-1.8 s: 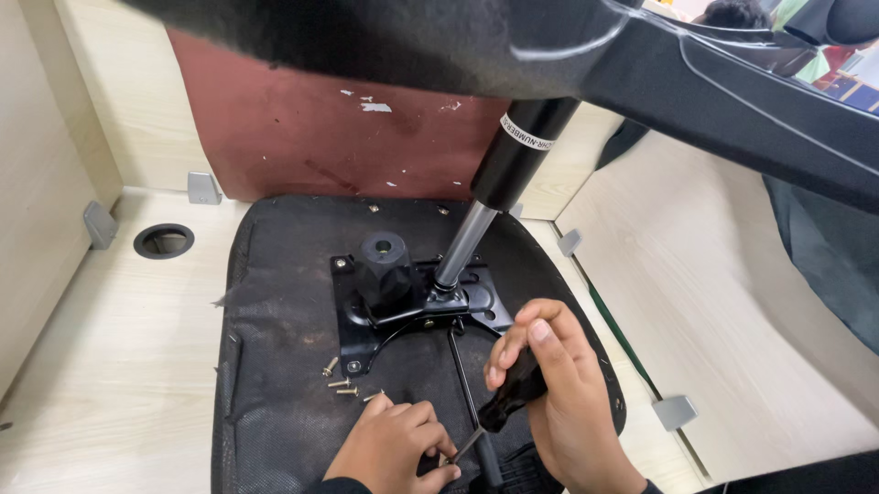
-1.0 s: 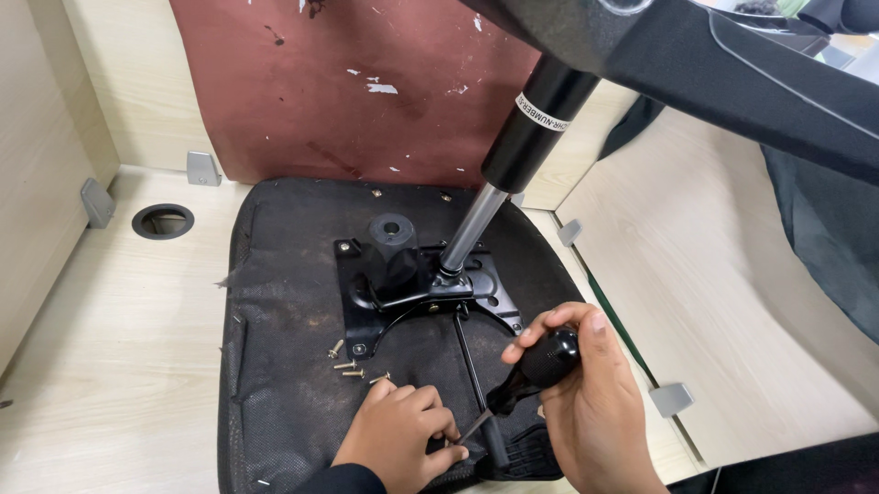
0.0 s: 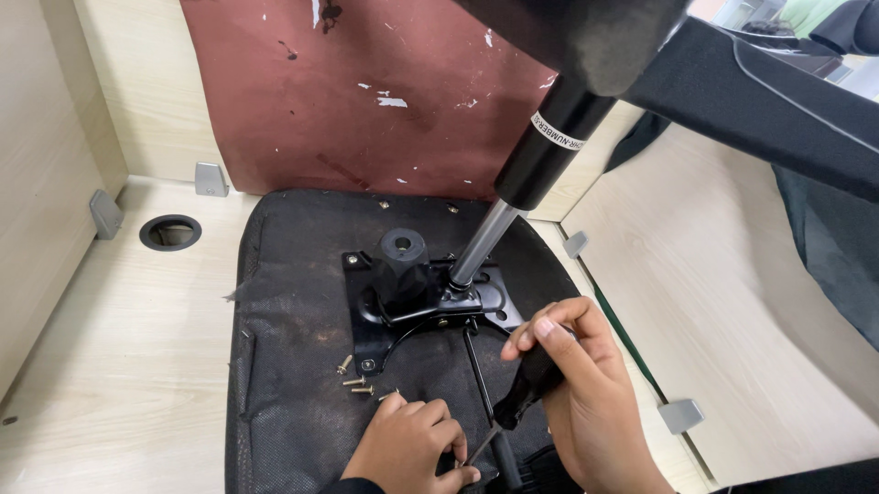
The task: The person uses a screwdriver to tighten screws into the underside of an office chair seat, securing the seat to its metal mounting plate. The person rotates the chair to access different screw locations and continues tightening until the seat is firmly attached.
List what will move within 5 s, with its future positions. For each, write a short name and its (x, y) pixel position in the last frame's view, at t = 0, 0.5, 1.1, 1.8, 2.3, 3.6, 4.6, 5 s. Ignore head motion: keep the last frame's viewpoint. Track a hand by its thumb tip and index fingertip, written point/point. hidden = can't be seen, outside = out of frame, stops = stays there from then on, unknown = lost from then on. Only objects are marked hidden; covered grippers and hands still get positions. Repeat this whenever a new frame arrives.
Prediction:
black-handled screwdriver: (518, 398) (532, 406) (528, 393) (530, 400) (541, 413) (535, 414) (523, 411) (518, 408)
right hand: (549, 323)/(545, 330) (572, 333)/(562, 318) (586, 322)/(550, 317) (576, 317)/(566, 333) (609, 336)/(591, 370) (589, 325)/(571, 350) (571, 315)/(567, 369) (565, 325)/(552, 340)

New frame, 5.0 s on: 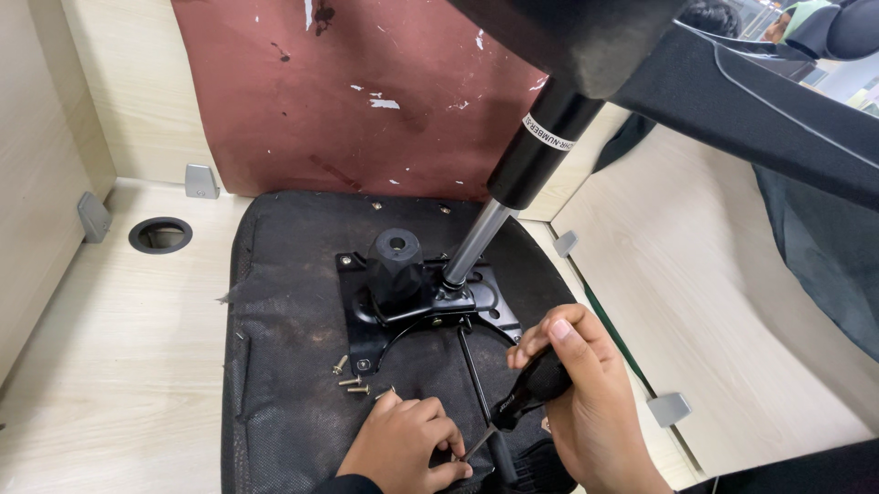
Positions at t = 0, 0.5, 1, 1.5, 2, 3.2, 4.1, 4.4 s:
black-handled screwdriver: (516, 402) (520, 400) (521, 406) (514, 399) (523, 406) (520, 397) (533, 425) (529, 428)
right hand: (559, 320)/(548, 335) (581, 309)/(547, 343) (575, 321)/(547, 337) (574, 306)/(536, 344) (571, 321)/(552, 345) (587, 319)/(548, 330) (584, 347)/(578, 366) (591, 347)/(571, 365)

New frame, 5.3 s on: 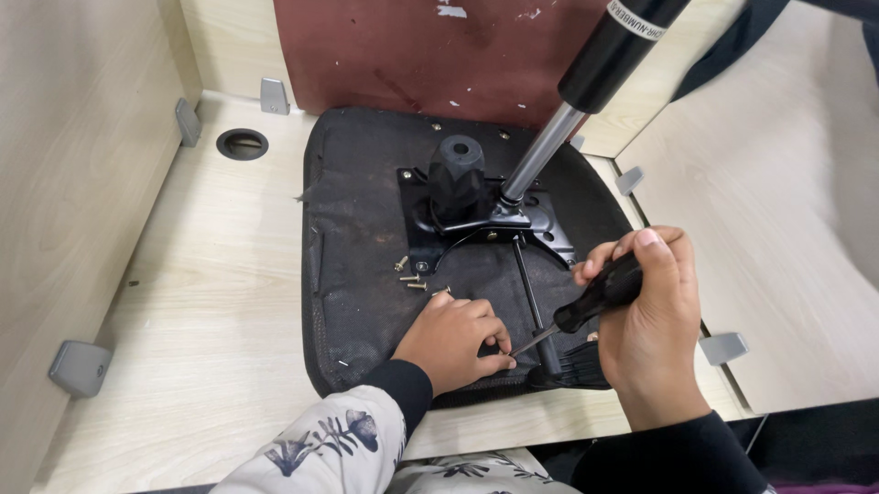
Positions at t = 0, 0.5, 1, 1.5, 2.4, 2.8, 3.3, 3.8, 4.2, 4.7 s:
black-handled screwdriver: (582, 307) (573, 297) (582, 303) (580, 298) (582, 299) (581, 299) (573, 293) (583, 298) (588, 299) (595, 290)
left hand: (514, 366)/(499, 355) (515, 364)/(501, 353) (515, 362)/(495, 350) (516, 361)/(495, 351) (518, 361)/(495, 351) (516, 362)/(494, 350) (510, 364)/(493, 353) (507, 357)/(489, 347) (511, 353)/(491, 341) (493, 361)/(493, 338)
right hand: (649, 234)/(640, 251) (662, 225)/(611, 230) (669, 227)/(634, 262) (657, 228)/(641, 248) (656, 228)/(632, 266) (658, 227)/(643, 244) (671, 227)/(627, 214) (675, 227)/(632, 240) (674, 227)/(641, 242) (691, 218)/(652, 235)

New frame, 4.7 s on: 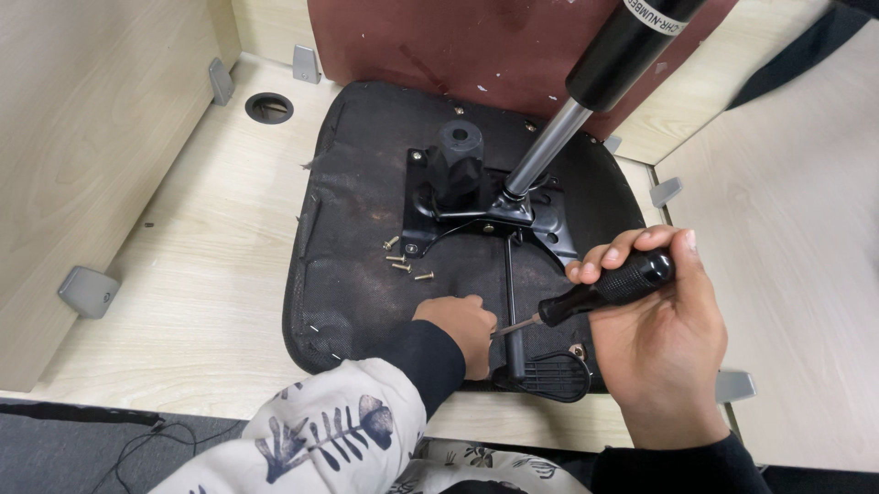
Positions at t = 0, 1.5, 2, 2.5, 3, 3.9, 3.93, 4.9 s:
black-handled screwdriver: (577, 302) (590, 295) (599, 301) (603, 298) (603, 295) (590, 307) (590, 307) (550, 297)
small metal screw: hidden hidden hidden hidden hidden (461, 356) (457, 352) (342, 292)
left hand: (474, 362)/(481, 339) (484, 345)/(479, 347) (465, 363)/(460, 357) (464, 356)/(457, 350) (471, 372)/(462, 357) (472, 368)/(452, 354) (469, 365)/(449, 351) (364, 289)/(345, 289)
right hand: (694, 237)/(646, 250) (704, 224)/(664, 240) (718, 230)/(675, 248) (723, 227)/(681, 244) (720, 228)/(679, 245) (706, 239)/(664, 260) (709, 239)/(664, 263) (623, 222)/(605, 255)

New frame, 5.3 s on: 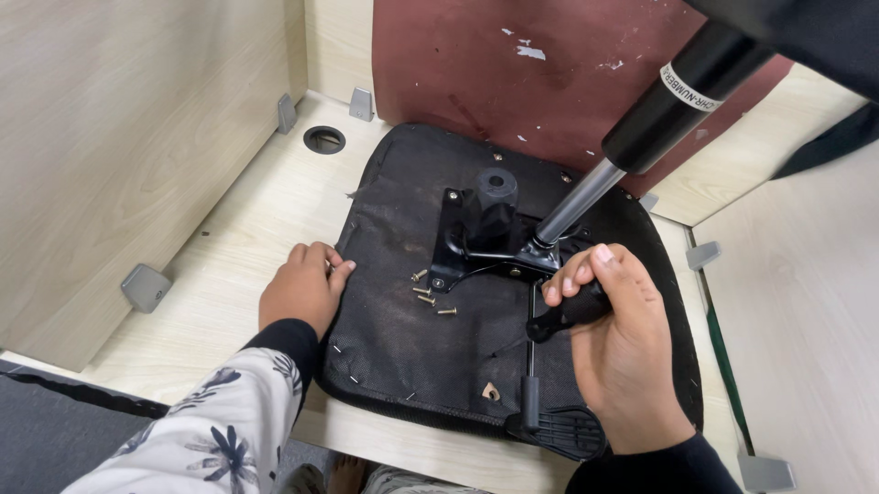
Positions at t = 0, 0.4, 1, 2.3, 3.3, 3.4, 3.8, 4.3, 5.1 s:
black-handled screwdriver: (554, 321) (550, 312) (554, 301) (668, 364) (701, 382) (700, 389) (677, 389) (672, 392) (675, 396)
black office chair seat with base: (541, 244) (541, 244) (541, 244) (541, 244) (545, 244) (545, 242) (541, 247) (549, 247) (563, 236)
small metal screw: (331, 268) (300, 269) (326, 250) stops
left hand: (349, 264)/(333, 270) (297, 267)/(287, 268) (399, 268)/(399, 249) (470, 341)/(460, 294) (445, 421)/(445, 325) (439, 410)/(442, 314) (421, 404)/(428, 312) (409, 385)/(418, 301) (378, 370)/(332, 341)
right hand: (607, 252)/(590, 282) (603, 240)/(586, 271) (614, 234)/(595, 261) (777, 311)/(749, 365) (657, 374)/(695, 360) (653, 377)/(692, 358) (634, 386)/(678, 372) (635, 393)/(671, 389) (657, 402)/(678, 398)

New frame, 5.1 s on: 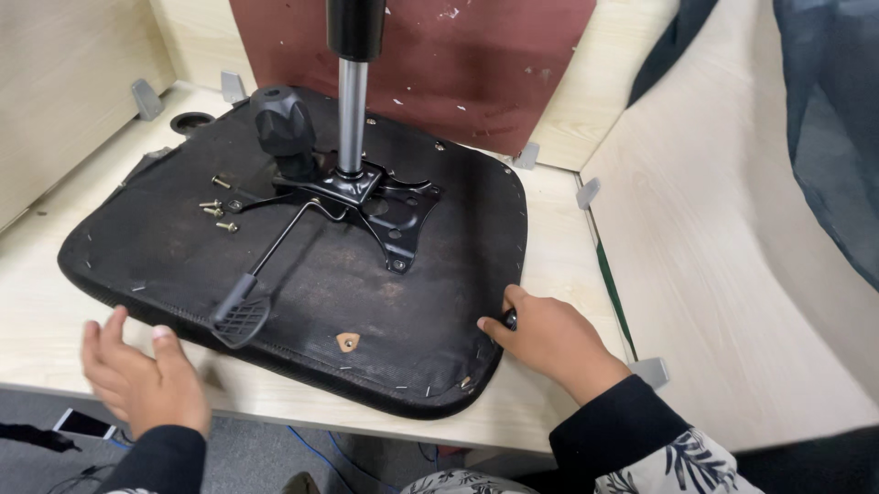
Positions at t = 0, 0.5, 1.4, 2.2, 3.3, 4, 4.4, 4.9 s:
black-handled screwdriver: (511, 320) (548, 230) (551, 278) (552, 342) (537, 376) (557, 445) (531, 299) (520, 275)
black office chair seat with base: (350, 176) (363, 205) (344, 208) (338, 207) (344, 213) (353, 213) (346, 212) (339, 209)
left hand: (169, 336)/(122, 316) (372, 355)/(251, 385) (354, 375)/(209, 387) (271, 369)/(151, 328) (218, 349)/(151, 292) (197, 317)/(144, 280) (250, 373)/(119, 434) (303, 387)/(165, 432)
right hand: (488, 328)/(520, 322) (519, 232)/(548, 223) (505, 248)/(526, 232) (507, 297)/(544, 282) (492, 368)/(526, 371) (505, 372)/(517, 394) (487, 256)/(494, 273) (476, 236)/(496, 255)

